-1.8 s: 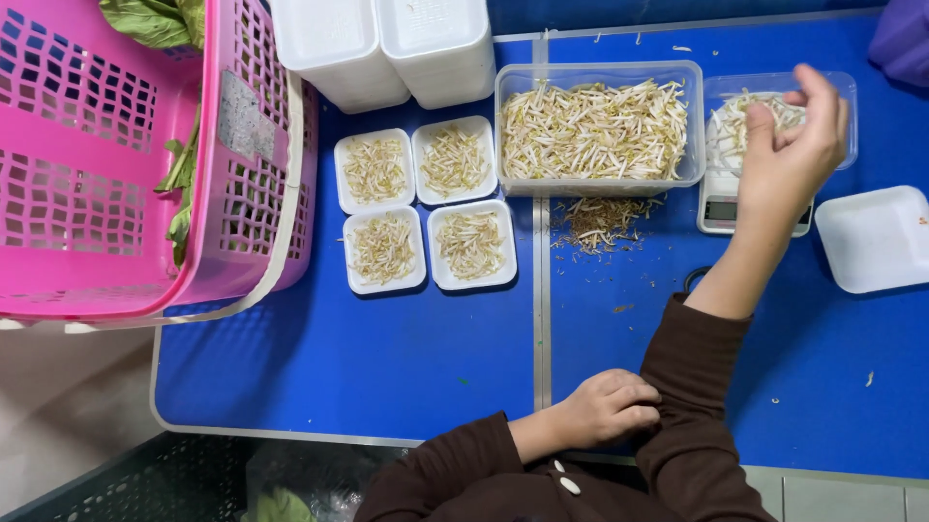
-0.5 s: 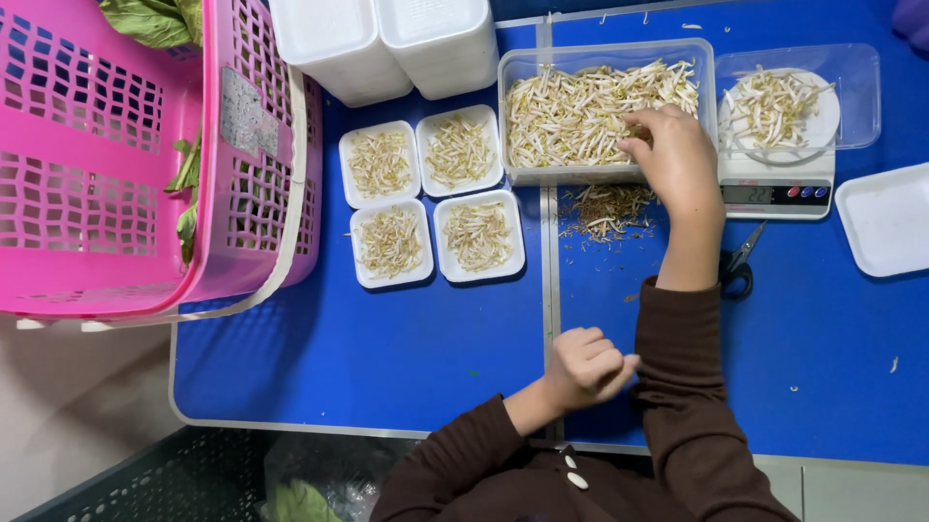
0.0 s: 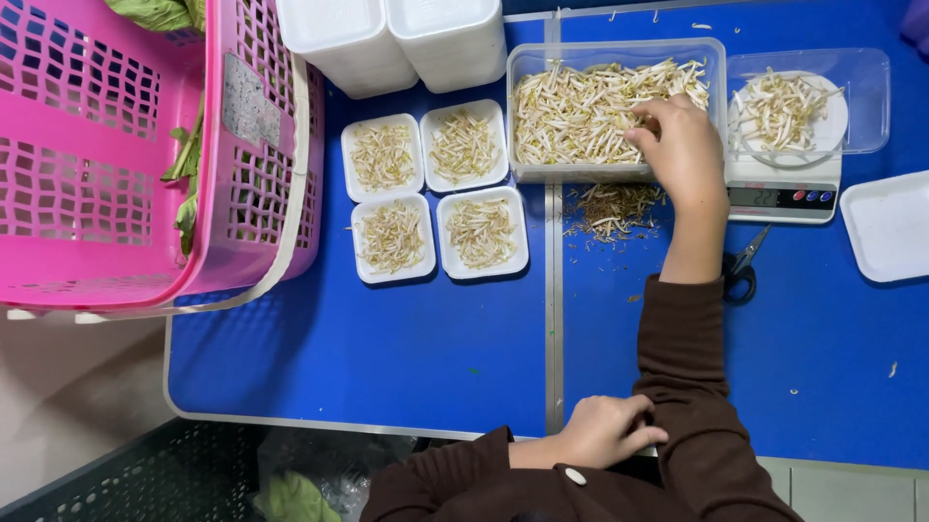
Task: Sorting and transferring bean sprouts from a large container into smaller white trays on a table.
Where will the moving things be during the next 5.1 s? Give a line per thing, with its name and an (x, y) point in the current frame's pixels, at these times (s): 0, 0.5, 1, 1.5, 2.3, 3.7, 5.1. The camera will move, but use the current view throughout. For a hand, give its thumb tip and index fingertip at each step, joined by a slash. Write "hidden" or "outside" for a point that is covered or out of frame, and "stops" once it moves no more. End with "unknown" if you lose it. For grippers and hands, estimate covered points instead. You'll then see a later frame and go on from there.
left hand: (664, 435)/(644, 419) (669, 472)/(684, 475) (646, 409)/(634, 410) (651, 401)/(629, 400) (667, 418)/(659, 409) (671, 420)/(661, 419) (692, 494)/(699, 484)
right hand: (630, 133)/(634, 110) (626, 102)/(628, 81) (597, 123)/(606, 115) (592, 147)/(603, 130) (595, 132)/(603, 117) (605, 88)/(609, 80) (624, 46)/(624, 39)

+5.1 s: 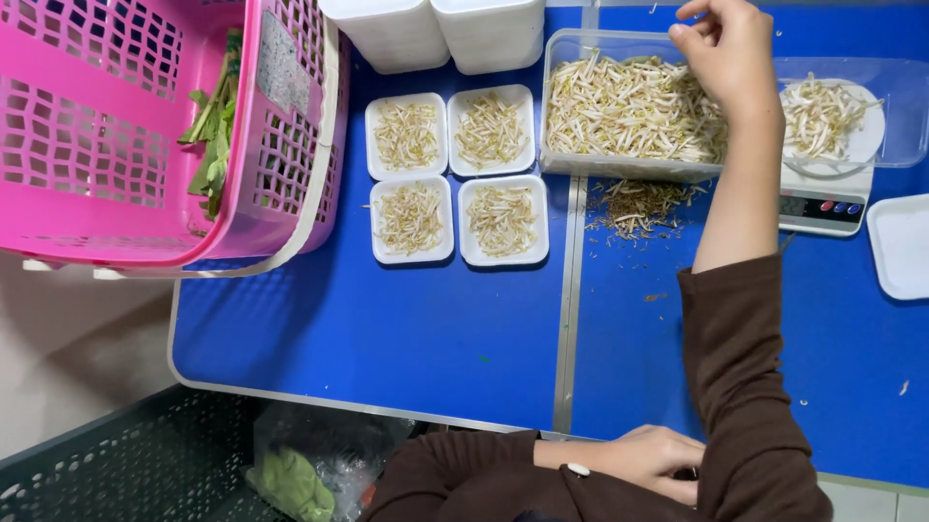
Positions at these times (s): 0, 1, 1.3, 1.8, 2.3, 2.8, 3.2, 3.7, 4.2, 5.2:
handful of bean sprouts: hidden hidden (633, 122) (708, 82) (708, 78) (644, 114) (611, 110) (595, 118) (627, 136) (624, 127)
left hand: (706, 485)/(713, 477) (665, 277)/(652, 294) (617, 94)/(630, 112) (598, 76)/(610, 61) (596, 73)/(611, 57) (615, 78)/(659, 64) (594, 78)/(635, 49) (594, 86)/(631, 68) (622, 103)/(656, 78) (591, 94)/(653, 63)
right hand: (677, 28)/(678, 21) (621, 140)/(628, 107) (636, 127)/(631, 113) (696, 67)/(702, 68) (698, 80)/(686, 70) (644, 100)/(637, 93) (595, 97)/(590, 82) (582, 109)/(594, 72) (672, 76)/(660, 74) (730, 77)/(723, 50)

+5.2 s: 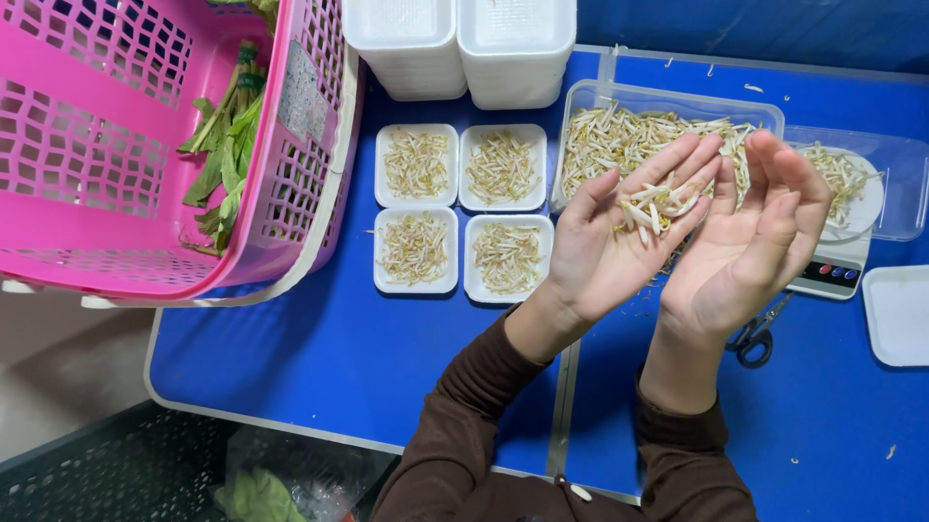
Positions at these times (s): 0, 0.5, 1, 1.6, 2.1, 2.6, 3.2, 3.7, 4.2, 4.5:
handful of bean sprouts: (656, 206) (652, 205) (641, 207) (647, 213) (633, 204) (609, 193) (799, 179) hidden hidden hidden
left hand: (626, 170)/(689, 147) (628, 172)/(692, 148) (629, 173)/(684, 149) (638, 176)/(693, 154) (620, 172)/(674, 143) (600, 162)/(642, 118) (674, 265)/(699, 203) (638, 292)/(655, 226) (633, 282)/(649, 220) (629, 285)/(643, 223)
right hand: (786, 193)/(778, 163) (752, 193)/(755, 151) (679, 187)/(673, 178) (688, 186)/(677, 187) (712, 177)/(713, 180) (756, 171)/(754, 126) (830, 142)/(826, 108) outside outside (919, 94)/(898, 81)

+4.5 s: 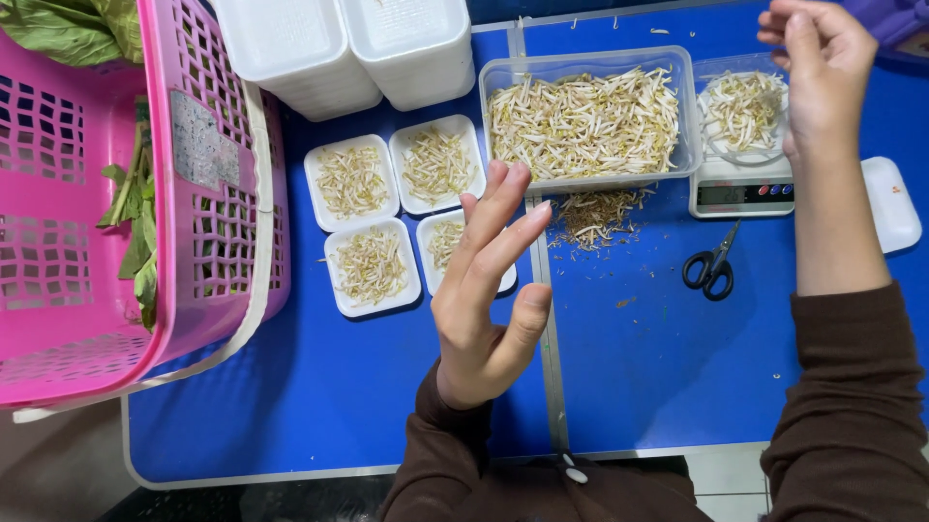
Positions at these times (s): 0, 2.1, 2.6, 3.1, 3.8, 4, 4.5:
empty white foam tray: (280, 30) (244, 62) (312, 234) (301, 261) (262, 281) stops
white tray of bean sprouts: (373, 267) (373, 267) (373, 267) (373, 267) (353, 304) (341, 307) (319, 329)
white tray of bean sprouts: (444, 248) (444, 248) (444, 248) (444, 248) (450, 273) (440, 272) (428, 268)
left hand: (540, 284)/(541, 218) (260, 99)/(275, 94) (343, 247)/(353, 254) (362, 289)/(336, 258) (406, 329)/(330, 296) (391, 328)/(315, 296) (389, 330)/(310, 293)

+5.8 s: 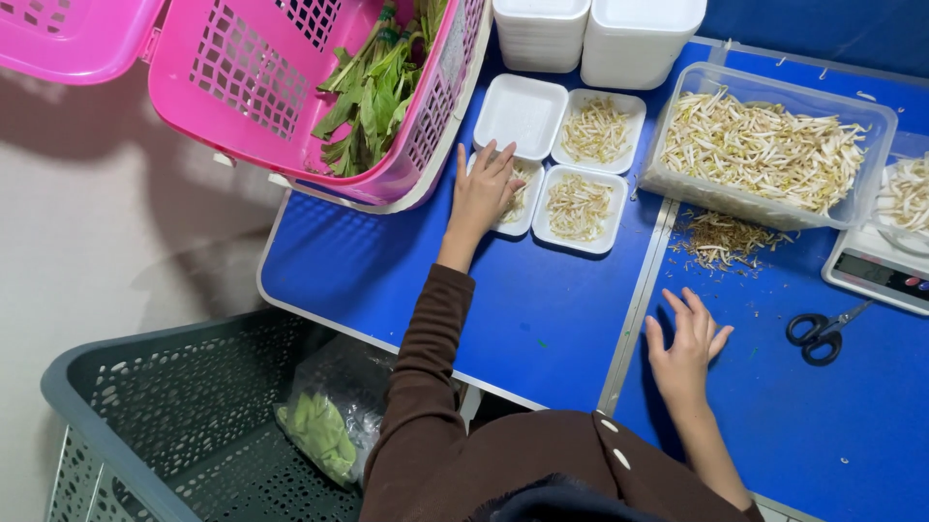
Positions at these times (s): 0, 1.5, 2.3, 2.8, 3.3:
empty white foam tray: (647, 7) (647, 7) (662, 14) (606, 133) (605, 125)
left hand: (528, 182)/(513, 158) (606, 79)/(614, 42) (604, 45)/(619, 48) (584, 160)/(587, 162) (574, 163)/(582, 162)

